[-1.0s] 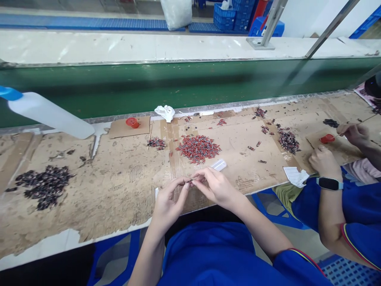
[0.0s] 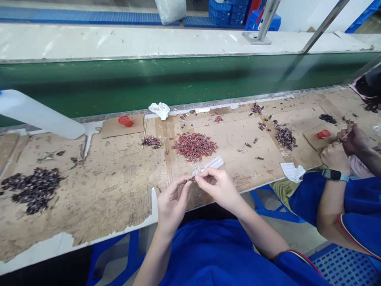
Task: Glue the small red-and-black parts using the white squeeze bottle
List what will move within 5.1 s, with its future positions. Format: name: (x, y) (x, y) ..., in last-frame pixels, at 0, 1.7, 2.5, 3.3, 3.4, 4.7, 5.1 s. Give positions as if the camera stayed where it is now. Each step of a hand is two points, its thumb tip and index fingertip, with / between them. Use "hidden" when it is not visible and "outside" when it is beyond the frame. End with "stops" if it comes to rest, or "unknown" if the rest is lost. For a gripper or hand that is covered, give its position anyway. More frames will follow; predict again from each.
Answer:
small white squeeze bottle with teal nozzle: (213, 165) (213, 165) (212, 167) (234, 163) (232, 162) (209, 168) (209, 168)
bunch of small black parts: (33, 188) (24, 175) (134, 177) (147, 176) stops
left hand: (191, 183)/(192, 179) (69, 169)/(31, 171) (150, 175)/(149, 174) (170, 171)/(173, 172) (182, 174)/(185, 174) (189, 178)/(187, 175) (189, 178)/(187, 175)
right hand: (195, 179)/(195, 184) (237, 150)/(240, 143) (212, 172)/(205, 161) (232, 163)/(231, 159) (231, 163)/(230, 158) (206, 166)/(210, 170) (205, 168)/(209, 171)

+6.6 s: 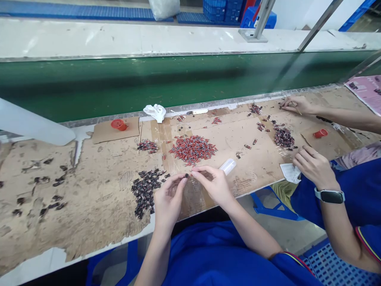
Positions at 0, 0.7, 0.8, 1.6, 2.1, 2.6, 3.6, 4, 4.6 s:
small white squeeze bottle with teal nozzle: (227, 168) (227, 168) (227, 168) (227, 168) (227, 168) (227, 168) (219, 169) (209, 171) (209, 171)
small black part: (186, 176) (189, 179) (189, 179) (197, 178) hidden hidden hidden hidden hidden
small red patterned part: (192, 171) (190, 176) (190, 176) (198, 177) hidden hidden hidden hidden hidden
small black part: hidden hidden hidden hidden hidden (200, 177) (189, 179) stops
left hand: (186, 180)/(185, 176) (189, 184)/(188, 180) (189, 184)/(189, 180) (197, 183)/(198, 180) (188, 172)/(190, 168) (198, 179)/(198, 172) (187, 183)/(187, 180) stops
right hand: (191, 173)/(189, 172) (189, 179)/(188, 178) (189, 180)/(188, 178) (200, 180)/(195, 177) (249, 156)/(246, 152) (213, 168)/(210, 169) (217, 165)/(218, 172) (205, 169)/(207, 174) (205, 169)/(206, 173)

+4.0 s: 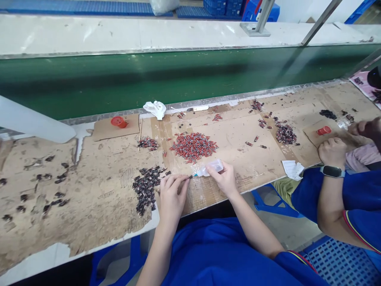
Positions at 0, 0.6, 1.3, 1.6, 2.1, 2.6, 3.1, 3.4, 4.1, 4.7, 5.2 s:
small white squeeze bottle with teal nozzle: (210, 168) (210, 168) (219, 167) (229, 161) (233, 160) (233, 160) (233, 160) (233, 160) (227, 160) (213, 167) (207, 169)
small black part: (190, 176) (191, 177) (191, 177) (191, 177) (185, 173) (188, 176) (190, 178) (204, 173) hidden hidden hidden
small red patterned part: hidden hidden hidden hidden (193, 163) (190, 174) (191, 177) (206, 172) hidden hidden hidden
small black part: hidden hidden hidden hidden hidden hidden hidden hidden (175, 172) (188, 176) (189, 176)
left hand: (188, 180)/(190, 178) (188, 179)/(189, 178) (187, 179)/(189, 178) (187, 179)/(188, 178) (182, 178)/(183, 173) (185, 180)/(188, 177) (190, 182)/(190, 179) (203, 177)/(201, 168) (173, 173)/(178, 175) (184, 177)/(184, 176) (184, 178)/(185, 178)
right hand: (206, 167)/(208, 171) (206, 166)/(207, 170) (216, 164)/(217, 169) (218, 156)/(224, 151) (193, 163)/(192, 166) (189, 175)/(191, 178) (191, 179)/(191, 181) (212, 169)/(209, 170) (230, 164)/(232, 157) (212, 162)/(211, 163) (202, 168)/(207, 176)

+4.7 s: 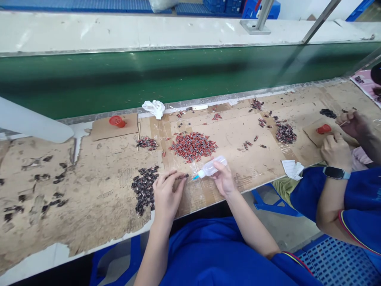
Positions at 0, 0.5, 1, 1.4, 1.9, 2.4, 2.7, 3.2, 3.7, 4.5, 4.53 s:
small white squeeze bottle with teal nozzle: (212, 168) (206, 169) (207, 169) (205, 170) (220, 163) (225, 167) stops
small black part: (187, 176) (188, 176) (188, 176) (188, 176) (187, 177) (176, 172) (179, 170) (181, 171) (186, 173) hidden hidden
small red patterned part: hidden hidden hidden hidden hidden (184, 158) (181, 164) (183, 169) (187, 172) hidden hidden
left hand: (184, 177)/(184, 176) (184, 178)/(184, 178) (184, 178)/(184, 178) (183, 177)/(184, 178) (182, 177)/(185, 177) (173, 177)/(176, 173) (177, 176)/(178, 173) (182, 176)/(181, 172) (187, 177)/(186, 174) (170, 179)/(180, 176) (170, 180)/(180, 177)
right hand: (211, 162)/(211, 163) (202, 168)/(206, 176) (205, 166)/(205, 173) (203, 166)/(204, 174) (212, 158)/(216, 149) (183, 162)/(183, 164) (181, 164)/(177, 163) (180, 170)/(180, 169) (187, 175)/(187, 171) (225, 173)/(225, 160) (224, 175)/(224, 162)

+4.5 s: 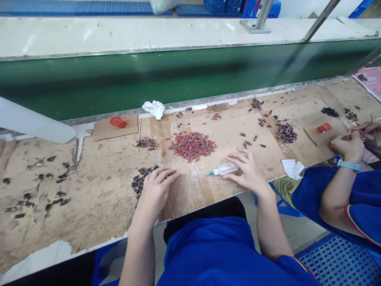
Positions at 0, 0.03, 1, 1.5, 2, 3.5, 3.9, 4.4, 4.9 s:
small white squeeze bottle with teal nozzle: (225, 169) (225, 169) (208, 168) (205, 169) (206, 170) (235, 162) stops
small black part: hidden hidden (189, 177) (189, 177) (189, 178) (183, 171) (187, 170) (189, 173) hidden
left hand: (170, 179)/(179, 176) (169, 179)/(179, 176) (186, 180)/(188, 174) (186, 179)/(188, 176) (186, 179)/(187, 176) (181, 176)/(182, 171) (185, 175)/(185, 171) (189, 174)/(188, 172) (169, 165)/(170, 163)
right hand: (224, 172)/(225, 159) (223, 175)/(223, 162) (204, 167)/(207, 170) (201, 169)/(205, 172) (202, 169)/(205, 172) (187, 169)/(184, 171) (188, 169)/(185, 170) (190, 173)/(186, 172) (246, 146)/(247, 145)

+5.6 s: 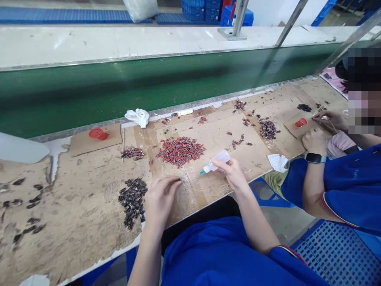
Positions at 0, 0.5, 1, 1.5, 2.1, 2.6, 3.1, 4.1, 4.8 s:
small white squeeze bottle with teal nozzle: (217, 162) (199, 171) (196, 171) (197, 171) (198, 171) (221, 160) (219, 157) stops
small black part: (180, 180) (181, 181) (181, 181) (181, 181) (182, 181) (181, 180) (172, 179) (176, 178) (176, 181)
small red patterned part: hidden hidden hidden hidden hidden hidden (196, 154) (178, 177) (177, 180)
left hand: (178, 181)/(178, 181) (180, 184)/(180, 180) (180, 183)/(178, 181) (180, 183)/(178, 182) (179, 182)/(179, 181) (178, 181)/(177, 182) (171, 184)/(168, 180) (172, 182)/(174, 180) (174, 187)/(172, 182)
right hand: (211, 161)/(211, 163) (192, 171)/(197, 175) (192, 171)/(195, 175) (192, 171)/(195, 174) (197, 168)/(200, 173) (214, 153)/(217, 151) (196, 156)/(194, 159) (176, 178)/(176, 179) (178, 183)/(177, 186)

